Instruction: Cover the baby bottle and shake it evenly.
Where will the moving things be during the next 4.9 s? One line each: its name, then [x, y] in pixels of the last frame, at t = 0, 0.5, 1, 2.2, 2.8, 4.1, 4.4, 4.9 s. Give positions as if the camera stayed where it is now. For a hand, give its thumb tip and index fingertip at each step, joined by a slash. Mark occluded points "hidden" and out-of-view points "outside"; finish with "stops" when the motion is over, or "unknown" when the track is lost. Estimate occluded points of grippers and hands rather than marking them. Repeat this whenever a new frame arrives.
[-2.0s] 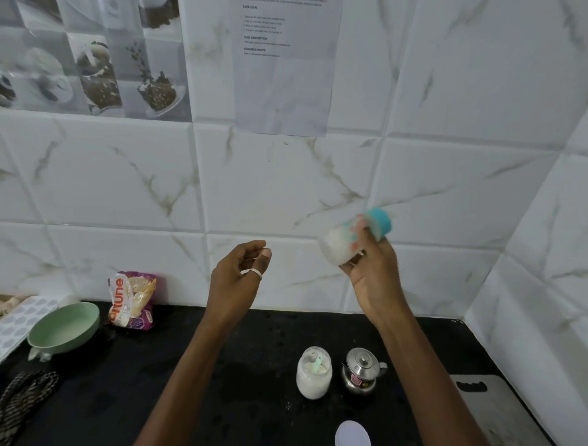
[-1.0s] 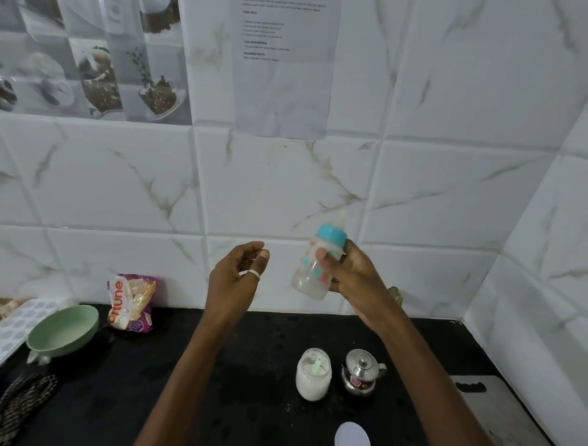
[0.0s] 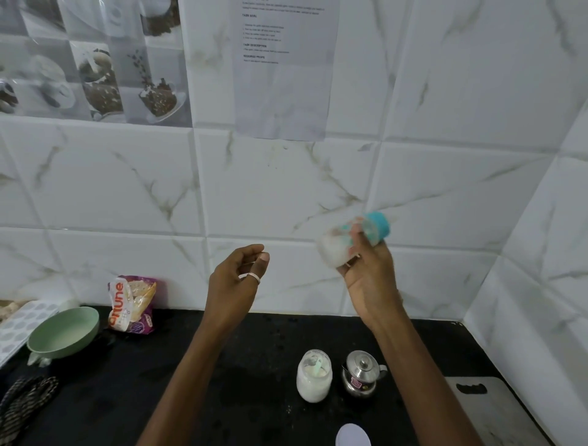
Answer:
baby bottle with blue collar: [353, 240] [332, 258] [335, 254] [328, 264] [333, 262] [340, 248] [339, 250] [329, 265]
right hand: [347, 227]/[347, 220] [326, 249]/[331, 235] [333, 246]/[335, 233] [327, 254]/[330, 242] [333, 250]/[333, 239] [342, 236]/[339, 230] [340, 238]/[338, 232] [328, 252]/[328, 243]

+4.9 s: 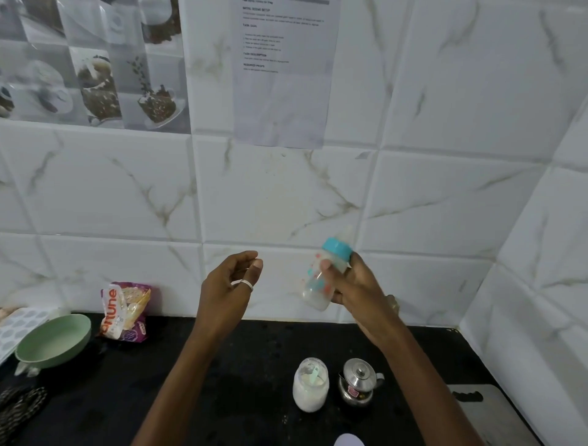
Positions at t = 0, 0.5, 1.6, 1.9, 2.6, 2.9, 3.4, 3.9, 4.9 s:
baby bottle with blue collar: [327, 273] [343, 260] [323, 348] [312, 358] [227, 386] [224, 385] [237, 370] [241, 379] [243, 384]
left hand: [257, 260]/[258, 253] [261, 266]/[261, 257] [264, 355]/[260, 343] [254, 377]/[251, 362] [223, 409]/[219, 368] [224, 416]/[222, 372] [231, 392]/[236, 359] [235, 399]/[239, 370] [234, 423]/[216, 390]
right hand: [327, 261]/[327, 251] [346, 251]/[342, 243] [314, 343]/[322, 319] [300, 353]/[311, 331] [220, 384]/[241, 359] [212, 397]/[234, 367] [228, 380]/[243, 356] [232, 390]/[247, 366] [257, 406]/[274, 377]

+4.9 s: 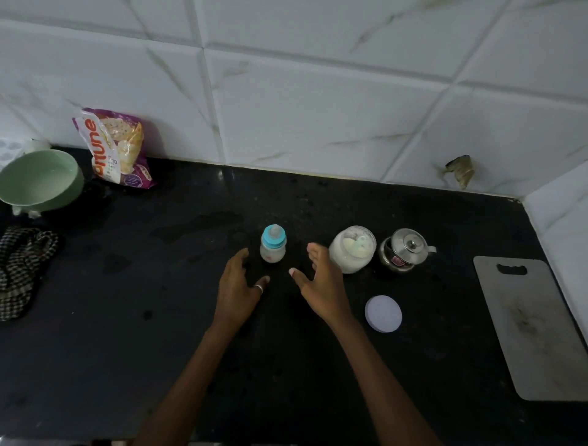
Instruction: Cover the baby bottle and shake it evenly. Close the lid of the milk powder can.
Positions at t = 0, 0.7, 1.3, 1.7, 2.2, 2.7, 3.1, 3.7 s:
glass milk powder jar: [352, 249] [352, 249] [352, 249] [352, 249] [352, 251] [355, 245] [356, 217] [372, 191]
round lavender lid: [383, 314] [383, 314] [379, 311] [407, 286] [429, 275] [429, 263] [439, 205] [445, 167]
left hand: [267, 281]/[244, 248] [349, 321]/[329, 284] [349, 332]/[328, 295] [350, 302]/[321, 263] [375, 280]/[339, 234] [372, 267]/[357, 232] [377, 244]/[370, 203] [393, 228]/[394, 171]
right hand: [292, 271]/[310, 243] [382, 318]/[392, 285] [375, 330]/[372, 292] [395, 299]/[410, 258] [413, 290]/[438, 248] [412, 278]/[438, 232] [420, 232]/[444, 154] [446, 205]/[400, 117]

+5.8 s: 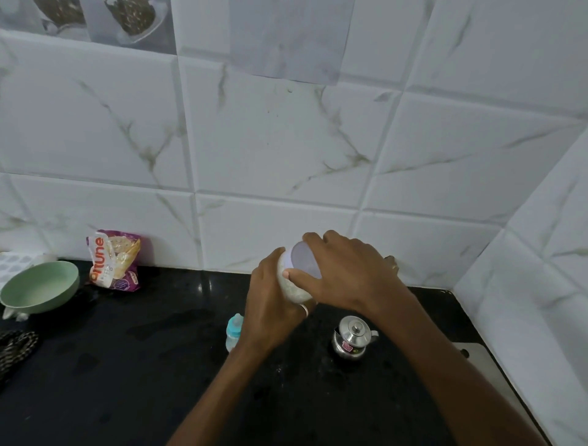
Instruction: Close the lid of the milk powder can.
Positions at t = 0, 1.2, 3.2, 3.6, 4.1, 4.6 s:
glass milk powder jar: [294, 280] [296, 288] [298, 287] [308, 306] [303, 351] [298, 337]
round lavender lid: [304, 261] [308, 269] [307, 267] [312, 287] [303, 338] [298, 327]
left hand: [303, 297]/[283, 245] [308, 311]/[288, 255] [316, 306]/[309, 267] [325, 322]/[294, 276] [315, 371]/[292, 329] [301, 358]/[285, 320]
right hand: [287, 271]/[304, 240] [286, 272]/[311, 254] [285, 273]/[312, 230] [302, 309]/[317, 278] [293, 361]/[307, 330] [289, 346]/[305, 317]

